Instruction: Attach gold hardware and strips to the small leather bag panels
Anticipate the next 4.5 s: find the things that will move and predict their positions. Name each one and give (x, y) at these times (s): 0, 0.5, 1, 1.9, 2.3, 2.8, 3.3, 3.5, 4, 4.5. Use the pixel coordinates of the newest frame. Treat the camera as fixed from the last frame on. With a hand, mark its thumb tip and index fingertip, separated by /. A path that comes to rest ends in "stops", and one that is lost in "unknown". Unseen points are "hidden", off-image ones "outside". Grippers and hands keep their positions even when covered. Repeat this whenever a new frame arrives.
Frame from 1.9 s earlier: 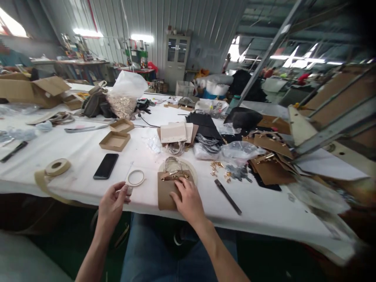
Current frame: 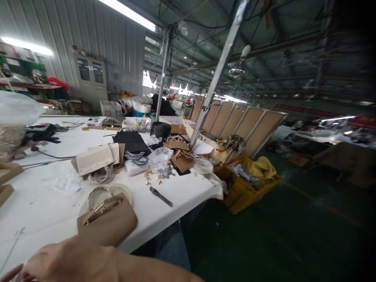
tan leather bag panel with handles: (109, 222) (109, 222) (109, 222) (95, 232) (96, 233) (103, 224) stops
thin white tape roll: (12, 278) (13, 281) (8, 274) (2, 264) outside stops

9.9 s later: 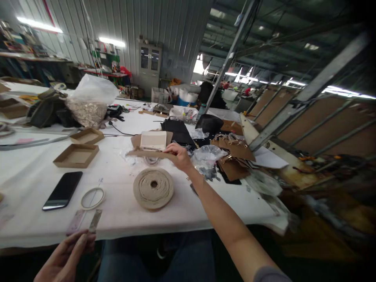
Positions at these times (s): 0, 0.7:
tan leather bag panel with handles: (152, 154) (156, 200)
right hand: (163, 155)/(163, 153) (192, 193)/(187, 189)

